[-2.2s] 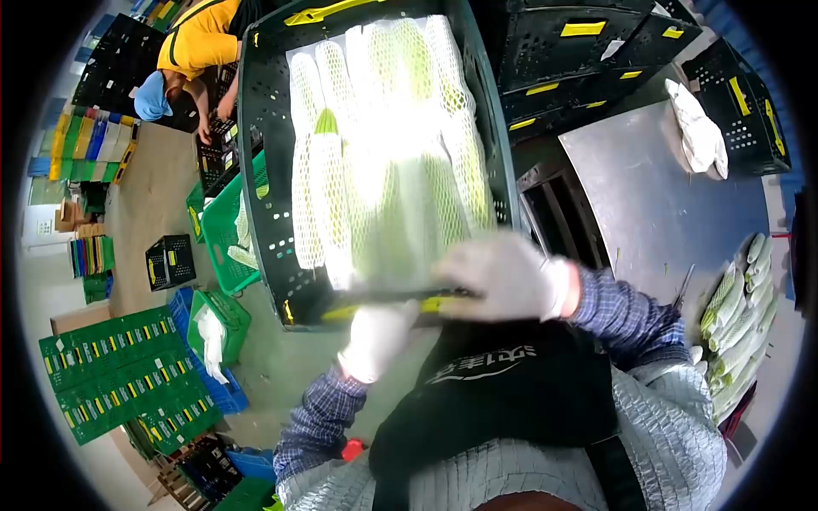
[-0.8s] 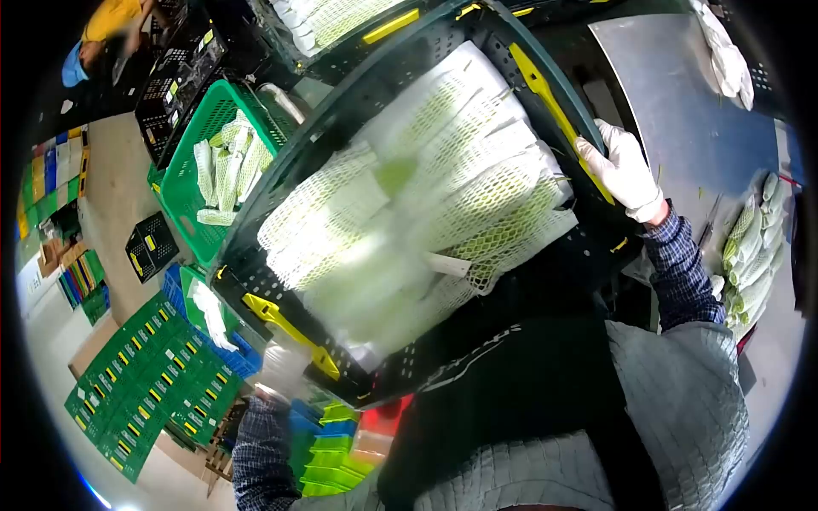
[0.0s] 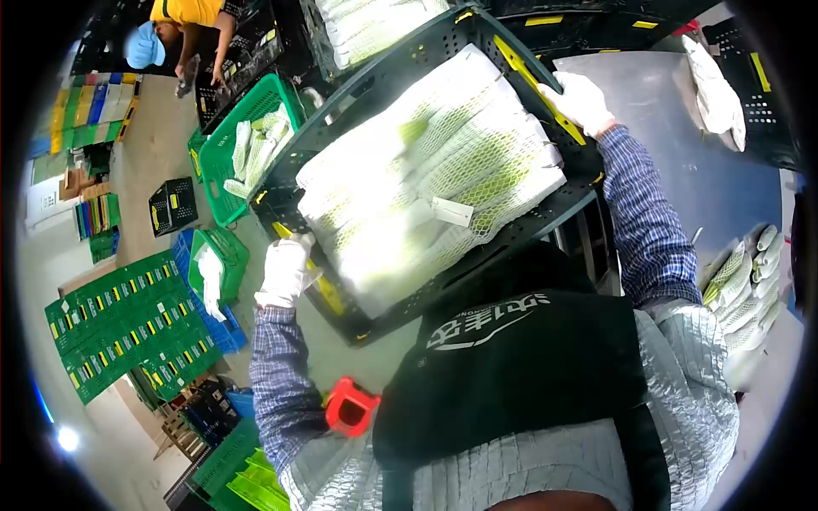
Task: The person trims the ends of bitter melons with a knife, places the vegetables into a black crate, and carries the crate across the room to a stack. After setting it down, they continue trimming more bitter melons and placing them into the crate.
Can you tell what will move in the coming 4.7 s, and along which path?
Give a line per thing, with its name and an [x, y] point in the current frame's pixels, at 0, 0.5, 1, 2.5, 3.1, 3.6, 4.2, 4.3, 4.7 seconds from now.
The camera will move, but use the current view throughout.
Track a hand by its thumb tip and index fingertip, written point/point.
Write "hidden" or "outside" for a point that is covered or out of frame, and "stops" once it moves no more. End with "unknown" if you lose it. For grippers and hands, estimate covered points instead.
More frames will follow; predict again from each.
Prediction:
curved knife: [695, 238] [695, 238] [687, 256] [533, 127] [508, 187] [499, 193] [463, 144] [512, 106] [509, 110]
bitter melon in foam net: [390, 185] [366, 163] [368, 172] [407, 228] [393, 234] [360, 208] [466, 275] [466, 269] [409, 237]
left hand: [311, 262]/[307, 239] [368, 185]/[342, 157] [398, 206]/[382, 165] [433, 223]/[387, 182] [278, 234]/[261, 187] [421, 222]/[411, 182] [485, 286]/[464, 192] [481, 281]/[464, 193] [384, 203]/[396, 157]
right hand: [539, 90]/[549, 90] [654, 251]/[667, 240] [679, 268]/[684, 266] [501, 213]/[482, 198] [493, 277]/[468, 224] [507, 241]/[492, 199] [538, 158]/[518, 118] [543, 129]/[533, 91] [521, 166]/[514, 138]

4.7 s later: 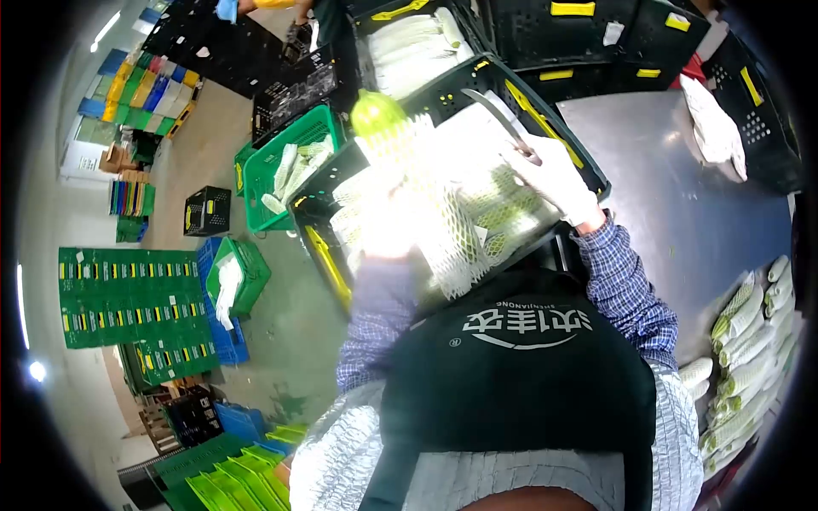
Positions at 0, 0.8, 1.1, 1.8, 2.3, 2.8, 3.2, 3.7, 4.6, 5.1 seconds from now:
curved knife: [505, 124] hidden hidden hidden [668, 309] [587, 180] [503, 203] [514, 235] [616, 155] [561, 109]
bitter melon in foam net: [415, 189] [613, 212] [679, 389] [675, 388] [687, 375] stops
bitter melon in foam net: hidden hidden hidden [476, 183] [479, 180] [497, 168] [497, 172] [442, 167] [482, 210] [502, 149]
left hand: [401, 166]/[415, 142] [578, 120]/[595, 133] [490, 136]/[493, 135] [494, 202]/[474, 177] [497, 214]/[491, 190] [510, 205]/[500, 164] [494, 220]/[474, 172] [464, 209]/[461, 177] [485, 254]/[471, 192] [487, 175]/[458, 119]
right hand: [509, 157]/[506, 141] [613, 234]/[633, 190] [677, 386]/[694, 390] [707, 388]/[718, 384] [669, 305]/[681, 288] [571, 184]/[589, 129] [534, 168]/[533, 139] [485, 234]/[481, 218] [603, 149]/[611, 131] [531, 142]/[507, 125]

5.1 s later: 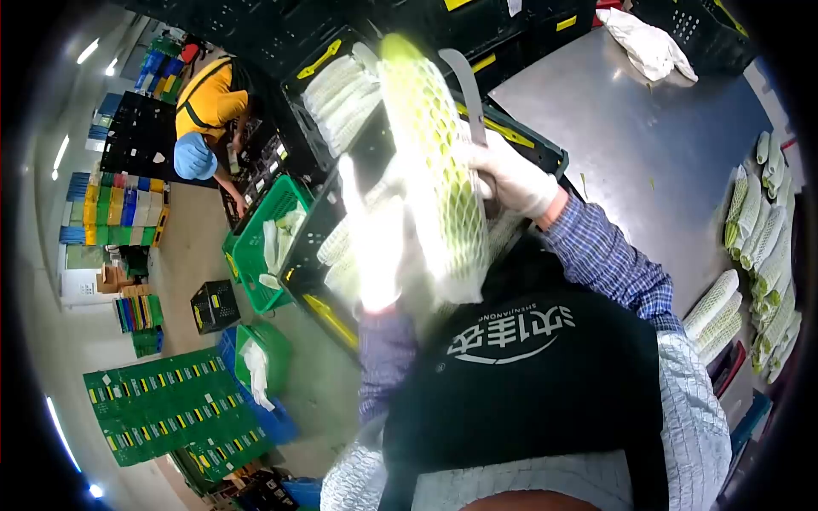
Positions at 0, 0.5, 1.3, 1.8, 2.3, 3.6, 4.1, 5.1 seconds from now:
curved knife: [472, 105] [451, 142] [451, 131] [413, 143] [427, 368] [696, 252] [677, 239] [644, 219]
bitter melon in foam net: [435, 166] [395, 195] [385, 213] [419, 233] [386, 241] [677, 242] [728, 330] [728, 324]
left hand: [432, 195]/[387, 155] [450, 261]/[439, 196] [372, 231]/[425, 188] [426, 217]/[456, 228] [410, 231]/[441, 225] [609, 174]/[628, 182] [437, 173]/[452, 174] [362, 223]/[346, 207]
right hand: [454, 149]/[430, 141] [428, 203]/[416, 159] [412, 206]/[404, 137] [422, 187]/[409, 160] [450, 329]/[447, 318] [677, 274]/[672, 251] [719, 335]/[733, 342] [646, 232]/[651, 214]

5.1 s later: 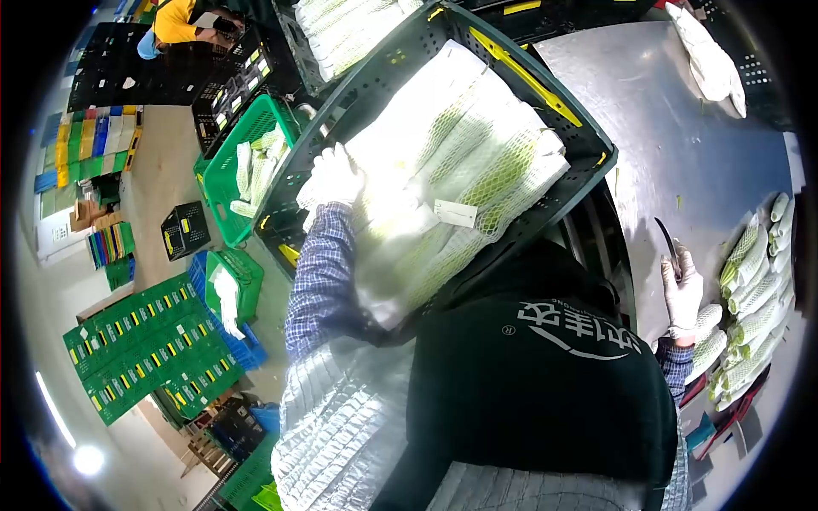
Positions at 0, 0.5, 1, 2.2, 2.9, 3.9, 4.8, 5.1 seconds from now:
curved knife: [668, 245] [656, 255] [628, 180] hidden [500, 223] [563, 157] [530, 209] [471, 218]
bitter melon in foam net: [364, 166] [368, 165] [426, 183] [471, 176] [419, 194] [431, 186] [442, 203] [437, 175]
left hand: [354, 166]/[336, 144] [356, 194]/[332, 164] [474, 237]/[455, 173] [472, 247]/[475, 202] [377, 173]/[399, 151] [428, 171]/[413, 148] [454, 196]/[406, 162] [447, 185]/[425, 159]
right hand: [666, 260]/[676, 243] [655, 267]/[662, 251] [603, 217]/[617, 132] [489, 284]/[474, 282] [541, 203]/[526, 177] [537, 205]/[532, 193] [509, 237]/[506, 217] [529, 202]/[523, 177]

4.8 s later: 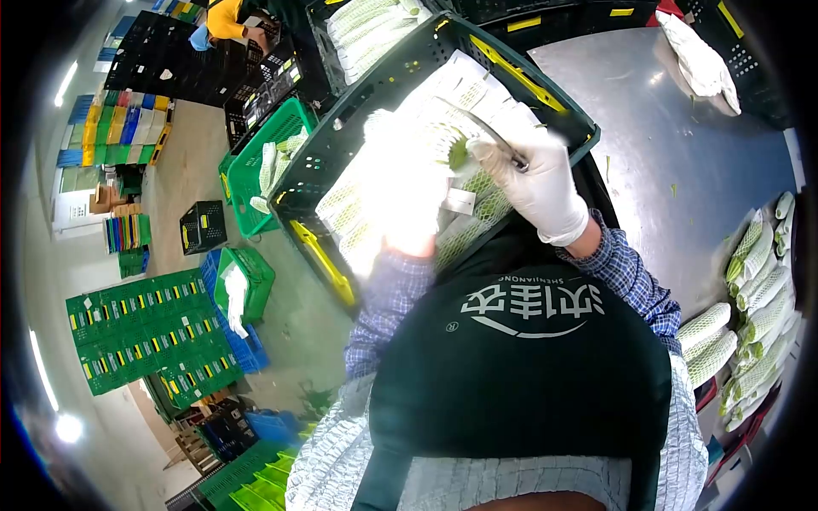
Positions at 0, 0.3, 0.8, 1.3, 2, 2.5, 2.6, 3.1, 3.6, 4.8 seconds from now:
curved knife: [493, 135] [450, 156] [573, 77] [512, 105] [604, 91] [512, 146] [552, 170] [667, 264] [706, 310] [702, 272]
bitter melon in foam net: [428, 151] [431, 143] [427, 155] [401, 138] [403, 130] [428, 113] [408, 102] [644, 152] [705, 308] [706, 323]
left hand: [445, 160]/[405, 130] [439, 152]/[421, 130] [430, 151]/[414, 129] [422, 147]/[409, 108] [418, 156]/[404, 134] [476, 168]/[442, 135] [473, 173]/[451, 143] [579, 149]/[603, 133] [590, 161]/[594, 149] [368, 188]/[346, 175]
right hand: [475, 156]/[476, 147] [501, 146]/[490, 118] [585, 95]/[582, 65] [494, 136]/[489, 134] [578, 118]/[587, 86] [481, 166]/[476, 121] [474, 182]/[474, 129] [643, 196]/[638, 151] [688, 318]/[698, 313] [695, 277]/[704, 261]

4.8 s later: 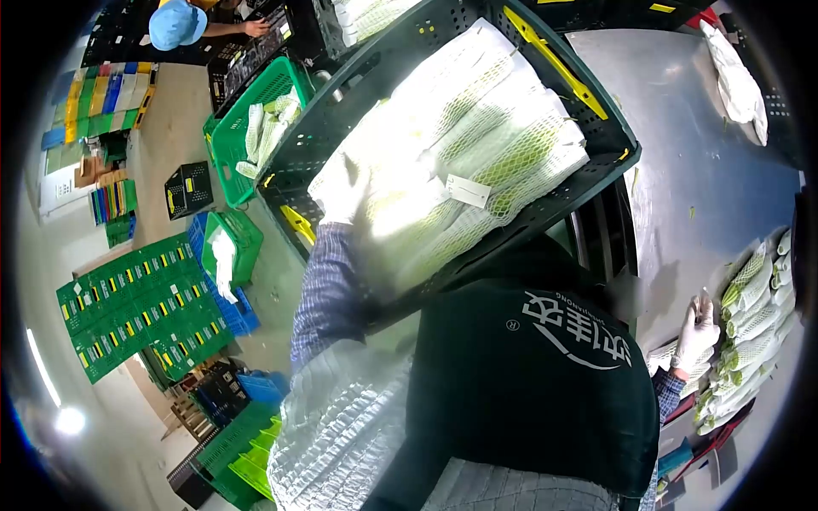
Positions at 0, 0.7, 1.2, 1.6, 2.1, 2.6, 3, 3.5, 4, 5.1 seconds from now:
curved knife: [703, 303] [684, 288] [645, 202] [527, 322] [441, 307] [447, 302] [452, 324] [461, 332] [741, 209] [479, 305]
bitter melon in foam net: [351, 160] [355, 180] [383, 154] [488, 177] [512, 175] [441, 161] [403, 188] [417, 185] [521, 216] [433, 160]
left hand: [368, 170]/[343, 153] [355, 183]/[341, 168] [413, 187]/[381, 134] [483, 217]/[454, 143] [460, 206]/[460, 147] [450, 187]/[469, 144] [479, 273]/[452, 186] [437, 214]/[437, 163] [473, 210]/[443, 150] [475, 194]/[466, 133]
right hand: [696, 306]/[707, 292] [679, 290]/[686, 275] [635, 211]/[644, 166] [546, 244]/[568, 236] [500, 283]/[496, 266] [492, 289]/[449, 254] [477, 295]/[420, 280] [492, 300]/[437, 285] [630, 201]/[610, 165] [506, 248]/[511, 237]

